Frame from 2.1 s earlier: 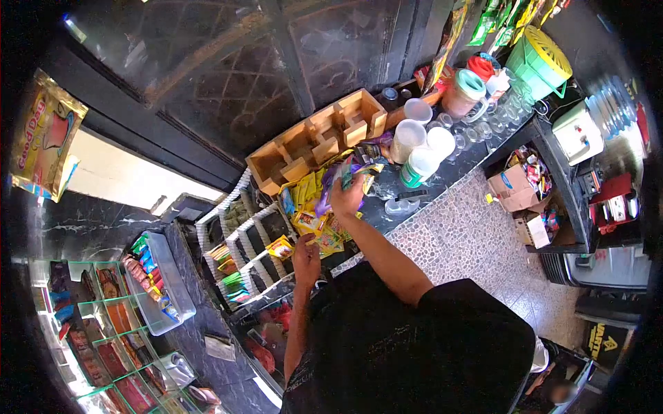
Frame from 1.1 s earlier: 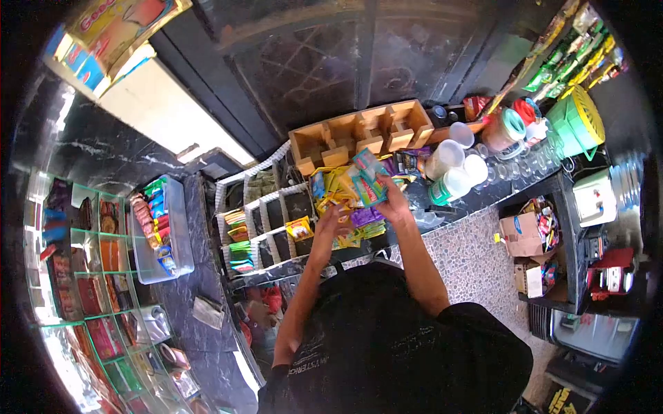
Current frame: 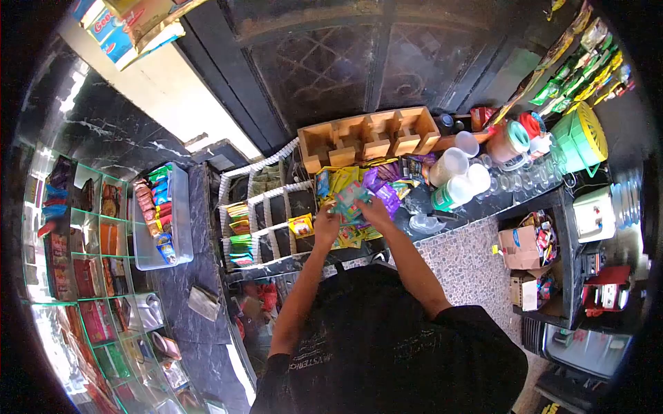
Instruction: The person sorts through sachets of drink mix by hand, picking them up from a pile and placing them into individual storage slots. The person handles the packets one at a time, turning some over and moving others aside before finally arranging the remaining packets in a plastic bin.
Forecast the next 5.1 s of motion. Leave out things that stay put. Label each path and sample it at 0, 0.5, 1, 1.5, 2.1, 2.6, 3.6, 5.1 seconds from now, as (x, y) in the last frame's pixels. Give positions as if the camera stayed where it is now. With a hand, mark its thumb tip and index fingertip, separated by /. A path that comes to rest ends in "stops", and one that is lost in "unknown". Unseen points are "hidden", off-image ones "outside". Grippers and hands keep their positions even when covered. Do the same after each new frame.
stack of teal NutriSari sachets: (350, 200) (344, 203) (320, 221) (318, 228) (325, 235) (299, 243) (313, 224) (302, 229)
left hand: (340, 213)/(333, 204) (326, 214)/(319, 208) (305, 213)/(318, 209) (313, 224)/(321, 219) (321, 234)/(317, 233) (297, 238)/(298, 226) (303, 219)/(312, 214) (289, 224)/(298, 232)
right hand: (353, 201)/(359, 197) (366, 201)/(375, 193) (327, 222)/(332, 217) (327, 221)/(327, 199) (340, 225)/(339, 219) (342, 202)/(352, 181) (320, 239)/(313, 228) (325, 198)/(325, 192)

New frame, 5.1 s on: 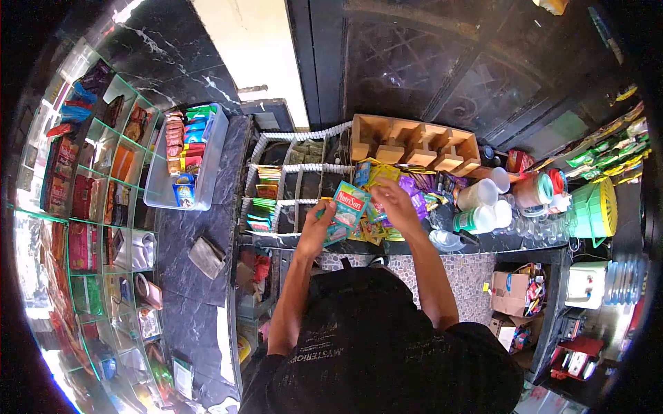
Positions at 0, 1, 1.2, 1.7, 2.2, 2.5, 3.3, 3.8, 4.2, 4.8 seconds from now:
stack of teal NutriSari sachets: (345, 210) (332, 227) (321, 234) (266, 232) (171, 186) (170, 165) (182, 163) (169, 168) (172, 174) (172, 174)
left hand: (334, 201)/(339, 212) (331, 217)/(325, 194) (317, 225)/(310, 199) (250, 236)/(246, 219) (152, 199)/(143, 194) (152, 178)/(138, 169) (178, 175)/(168, 173) (156, 170)/(150, 166) (176, 208)/(176, 211) (204, 221)/(205, 225)
right hand: (379, 186)/(378, 181) (334, 245)/(324, 199) (319, 248)/(308, 209) (249, 223)/(245, 219) (153, 183)/(157, 182) (161, 158)/(164, 154) (171, 160)/(172, 154) (151, 152)/(162, 149) (256, 210)/(264, 204) (260, 230)/(262, 215)

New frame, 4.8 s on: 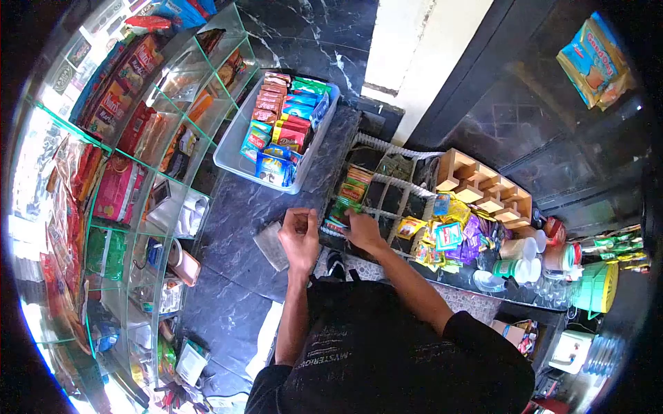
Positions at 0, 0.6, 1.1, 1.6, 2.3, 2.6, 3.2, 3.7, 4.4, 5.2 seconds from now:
bunch of teal NutriSari sachets: (337, 221) (341, 219) (376, 217) (383, 223) (380, 214) (377, 220) (394, 217) (370, 203) (308, 201) (244, 143)
left hand: (312, 210)/(309, 214) (318, 216)/(314, 216) (362, 211)/(369, 203) (377, 215)/(378, 201) (367, 211)/(373, 205) (356, 205)/(372, 198) (358, 214)/(367, 212) (345, 209)/(360, 205) (296, 198)/(293, 189) (240, 151)/(227, 133)
right hand: (342, 231)/(348, 217) (349, 221)/(352, 215) (391, 204)/(383, 202) (399, 211)/(408, 186) (401, 210)/(402, 196) (400, 211)/(400, 200) (406, 210)/(407, 204) (402, 186)/(403, 183) (306, 190)/(310, 179) (254, 138)/(252, 133)

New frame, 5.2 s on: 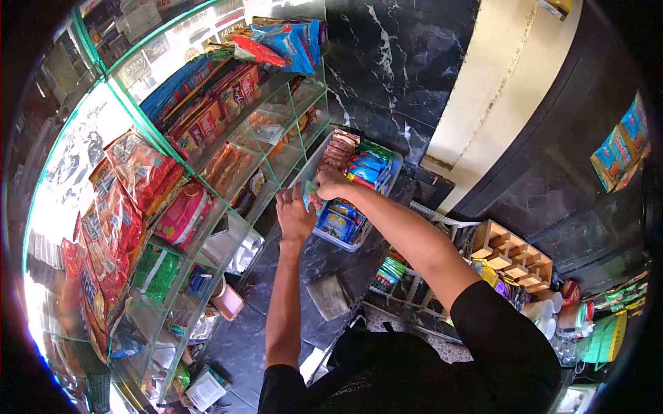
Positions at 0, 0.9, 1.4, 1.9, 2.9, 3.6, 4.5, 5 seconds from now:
left hand: (309, 203)/(299, 183) (308, 203)/(300, 184) (308, 203)/(299, 185) (308, 202)/(300, 184) (307, 204)/(307, 193) (460, 284)/(463, 274) (486, 300)/(480, 289) (480, 295)/(480, 281)
right hand: (320, 191)/(317, 186) (310, 199)/(317, 179) (317, 189)/(320, 177) (313, 189)/(314, 178) (425, 267)/(421, 259) (484, 299)/(494, 296) (487, 298)/(478, 299) (486, 304)/(467, 320)

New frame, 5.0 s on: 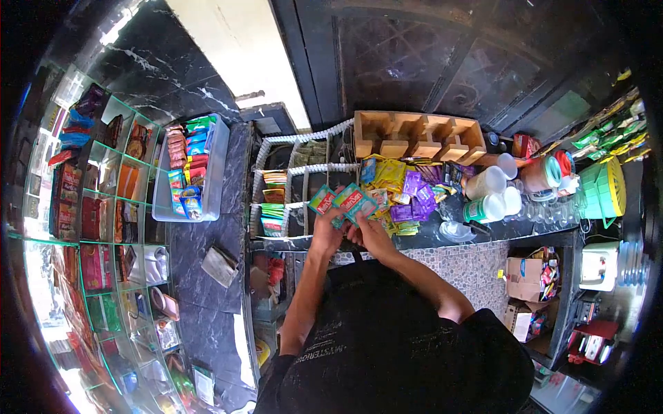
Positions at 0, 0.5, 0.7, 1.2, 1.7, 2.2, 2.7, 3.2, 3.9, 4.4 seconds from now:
few teal NutriSari sachets: (344, 202) (321, 207) (323, 215) (315, 233) (298, 219) (296, 226) (290, 228) (273, 224) (262, 225) (239, 234)
left hand: (340, 207)/(342, 188) (332, 211)/(334, 193) (330, 214)/(329, 197) (322, 232)/(321, 213) (307, 235)/(305, 222) (283, 217)/(287, 214) (288, 225)/(291, 215) (274, 226)/(272, 214) (254, 226)/(255, 219) (226, 227)/(239, 216)
right hand: (359, 212)/(350, 237) (336, 241)/(327, 214) (358, 200)/(358, 173) (326, 211)/(326, 189) (307, 207)/(309, 199) (304, 213)/(307, 213) (310, 199)/(311, 191) (307, 202)/(309, 185) (278, 212)/(282, 206) (237, 224)/(233, 210)

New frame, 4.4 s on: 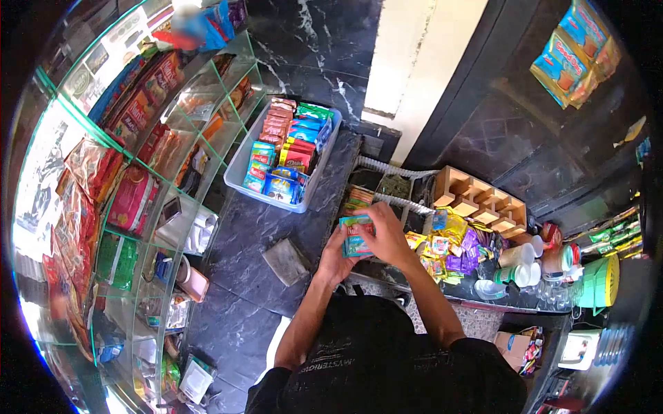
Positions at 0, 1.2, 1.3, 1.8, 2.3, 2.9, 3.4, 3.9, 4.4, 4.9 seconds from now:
few teal NutriSari sachets: (356, 236) (263, 166) (252, 154) (253, 171) stops
left hand: (345, 225)/(358, 219) (243, 164)/(241, 160) (232, 171)/(227, 167) (237, 182)/(233, 175) (237, 182)/(233, 175) (239, 178)/(235, 176) (240, 181)/(237, 176) (242, 178)/(239, 173) (360, 212)/(351, 209) (420, 268)/(417, 263)
right hand: (360, 226)/(361, 211) (263, 162)/(269, 153) (252, 152)/(261, 143) (254, 168)/(258, 164) (251, 172)/(256, 162) (251, 165)/(253, 151) (302, 205)/(304, 193) (387, 267)/(389, 268) (436, 272)/(438, 257) (430, 287)/(433, 287)

